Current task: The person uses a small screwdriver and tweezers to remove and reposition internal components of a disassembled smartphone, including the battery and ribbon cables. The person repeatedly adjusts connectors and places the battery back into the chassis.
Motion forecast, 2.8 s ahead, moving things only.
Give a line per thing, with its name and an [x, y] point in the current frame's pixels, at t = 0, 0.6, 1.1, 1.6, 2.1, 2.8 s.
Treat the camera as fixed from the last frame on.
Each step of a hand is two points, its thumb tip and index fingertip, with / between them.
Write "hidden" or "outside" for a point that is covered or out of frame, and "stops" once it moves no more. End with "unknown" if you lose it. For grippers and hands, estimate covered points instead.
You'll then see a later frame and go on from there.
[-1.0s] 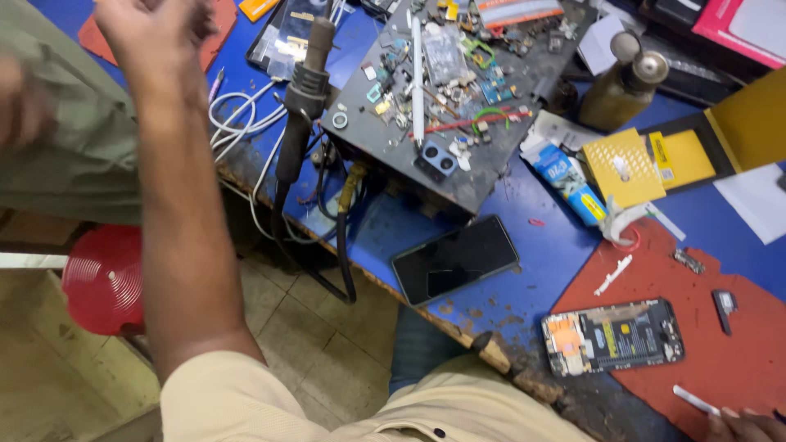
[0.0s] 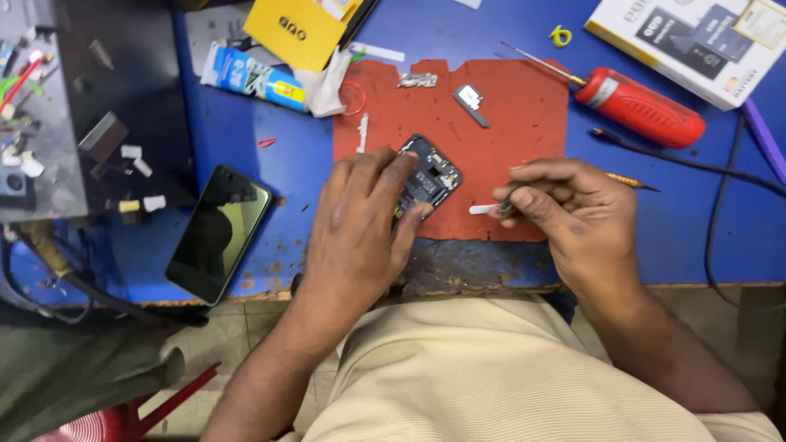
disassembled smartphone with exposed battery: [420, 182] [397, 207] [406, 209] [393, 224] [413, 220] [422, 199]
small dark phone component: [506, 205] [519, 196] [460, 233] [452, 223] [437, 169] [444, 225]
left hand: [421, 211]/[407, 163] [402, 205]/[382, 142] [362, 214]/[329, 189] [345, 247]/[307, 183] [378, 289]/[360, 229] [365, 262]/[361, 236]
right hand: [523, 190]/[518, 170] [534, 183]/[521, 167] [475, 234]/[481, 217] [462, 229]/[467, 215] [447, 173]/[452, 154] [457, 233]/[459, 221]

